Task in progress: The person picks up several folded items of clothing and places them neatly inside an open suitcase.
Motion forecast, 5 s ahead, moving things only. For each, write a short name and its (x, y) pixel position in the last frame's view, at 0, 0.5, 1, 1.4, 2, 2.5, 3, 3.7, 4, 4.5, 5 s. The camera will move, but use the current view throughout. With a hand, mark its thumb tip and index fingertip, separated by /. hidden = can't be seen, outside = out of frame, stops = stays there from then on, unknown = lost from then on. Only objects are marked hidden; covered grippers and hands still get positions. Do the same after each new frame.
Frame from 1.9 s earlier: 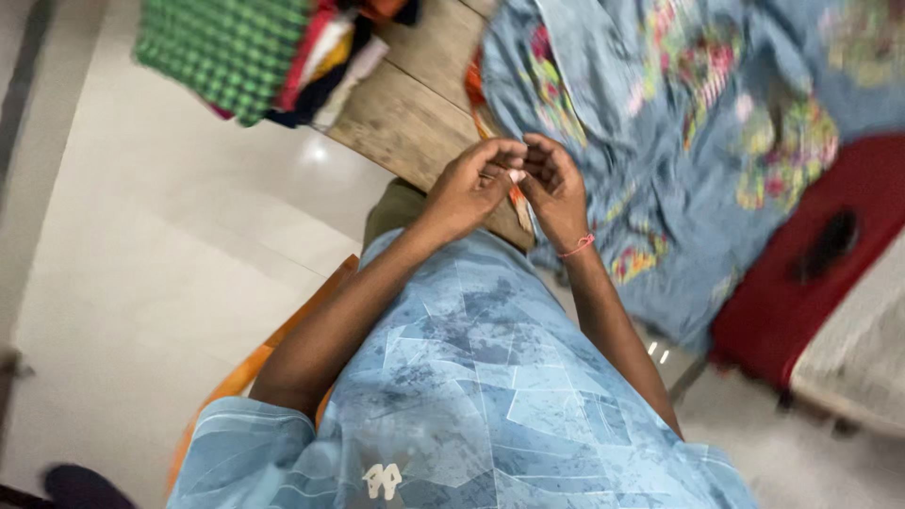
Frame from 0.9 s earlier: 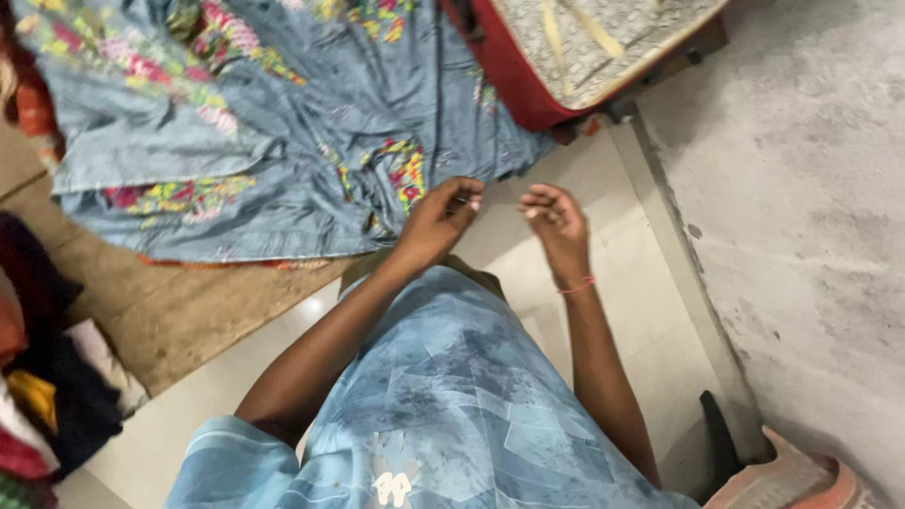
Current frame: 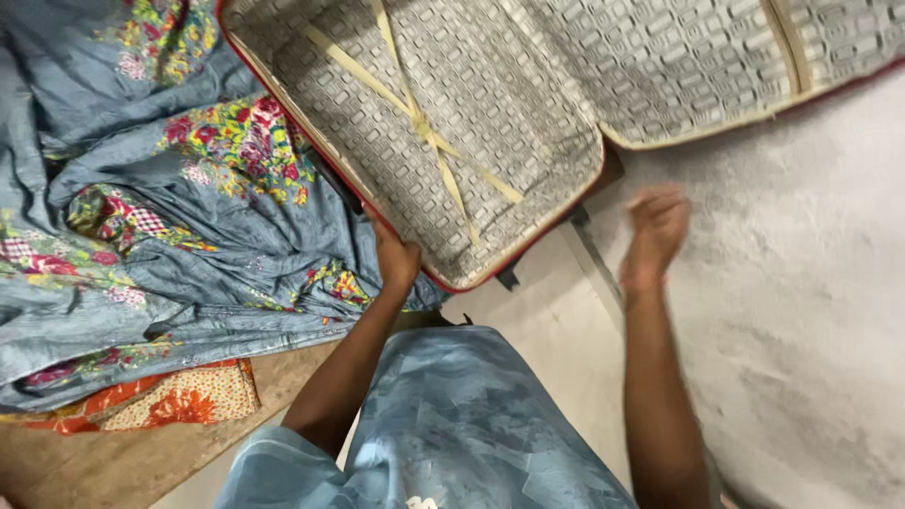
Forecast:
red suitcase: (445, 127) (447, 101) (440, 86) (443, 99) (397, 119) stops
left hand: (407, 243)/(358, 203) (367, 229)/(322, 183) (373, 221)/(348, 210) (419, 283)/(392, 278) (384, 436)/(371, 425) outside outside outside outside outside outside
right hand: (664, 195)/(650, 203) (672, 132)/(679, 145) (679, 121)/(675, 130) (599, 154)/(597, 162) (540, 236)/(526, 253) (390, 363)/(386, 357) (267, 416)/(261, 410) (117, 504)/(110, 498) outside outside outside

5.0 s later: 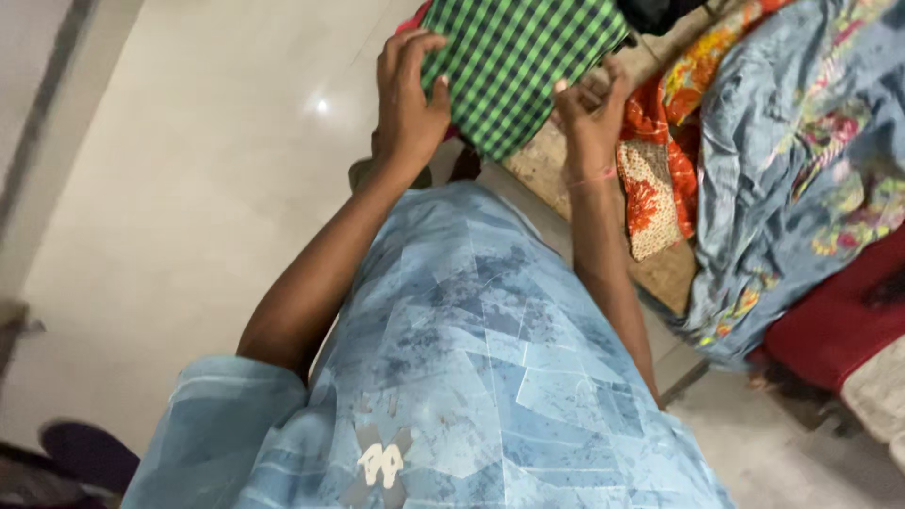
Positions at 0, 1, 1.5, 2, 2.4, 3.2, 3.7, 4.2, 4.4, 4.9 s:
green checked cloth: (516, 64) (471, 66) (472, 130) (578, 211) (614, 295) (685, 417) (744, 455) (792, 497) (810, 505) (866, 476)
left hand: (440, 82)/(440, 45) (427, 74)/outside (403, 126)/(459, 71) (551, 215)/(576, 162) (619, 307)/(626, 257) (720, 427)/(720, 399) (786, 471)/(780, 446) outside/(824, 494) outside/(836, 498) (900, 491)/(890, 462)
right hand: (561, 84)/(611, 53) (466, 114)/(486, 76) (485, 189)/(517, 154) (622, 269)/(650, 264) (671, 368)/(689, 362) (723, 483)/(726, 486) outside outside outside outside

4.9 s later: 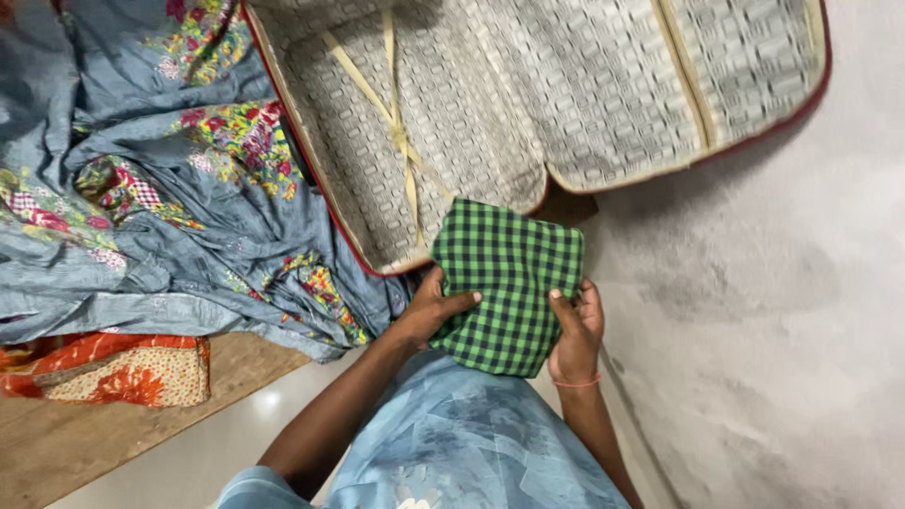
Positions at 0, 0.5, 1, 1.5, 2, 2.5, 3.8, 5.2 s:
green checked cloth: (505, 287) (461, 163) (416, 66) (408, 38) (409, 45) stops
left hand: (478, 296)/(471, 264) (436, 166)/(425, 150) (402, 75)/(384, 63) (386, 53)/(343, 11) (388, 84)/(370, 45) (450, 173)/(444, 131) (475, 401)/(433, 379) outside
right hand: (552, 291)/(565, 274) (480, 171)/(506, 127) (439, 54)/(454, 19) (429, 52)/(418, 7) (421, 49)/(418, 14) (464, 183)/(454, 140) (464, 389)/(422, 370) outside

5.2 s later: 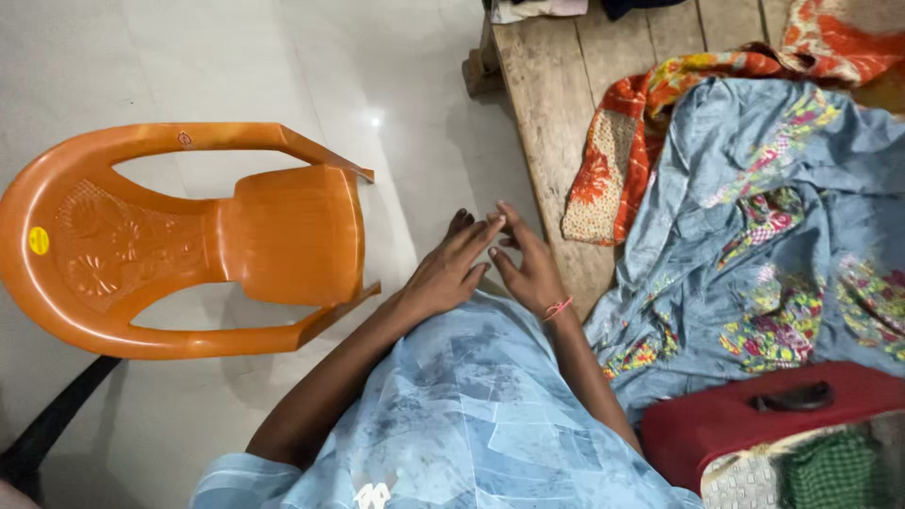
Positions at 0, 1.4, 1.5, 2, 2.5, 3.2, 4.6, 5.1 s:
left hand: (484, 269)/(499, 217) outside outside outside outside outside outside (536, 3)/outside
right hand: (492, 251)/(502, 201) outside outside outside outside outside outside (566, 61)/(612, 78)

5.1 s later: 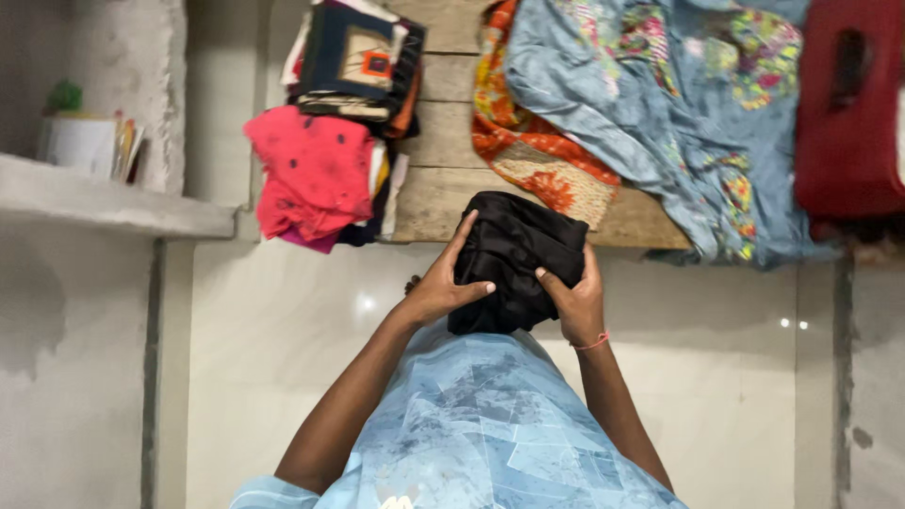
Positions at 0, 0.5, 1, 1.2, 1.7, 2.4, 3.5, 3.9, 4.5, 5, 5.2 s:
black folded garment: (516, 263) (668, 306) (869, 343) outside outside outside outside (864, 17) stops
left hand: (495, 290)/(474, 210) (632, 312)/(628, 246) (818, 336)/(846, 282) (879, 330)/outside outside outside outside (894, 39)/outside outside outside outside
right hand: (538, 270)/(560, 230) (692, 316)/(729, 288) (898, 361)/outside outside outside outside outside outside outside outside outside

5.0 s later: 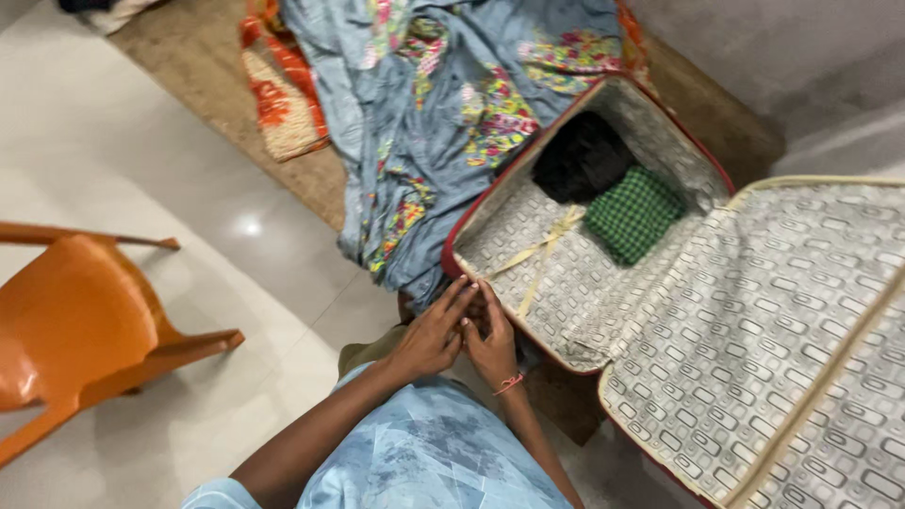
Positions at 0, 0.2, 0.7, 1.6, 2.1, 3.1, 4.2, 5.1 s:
left hand: (459, 333)/(472, 283) (414, 352)/(417, 297) (257, 361)/(230, 309) (18, 256)/outside outside outside outside outside
right hand: (465, 320)/(480, 280) (421, 332)/(426, 291) (258, 334)/(244, 301) (17, 235)/outside outside outside outside outside

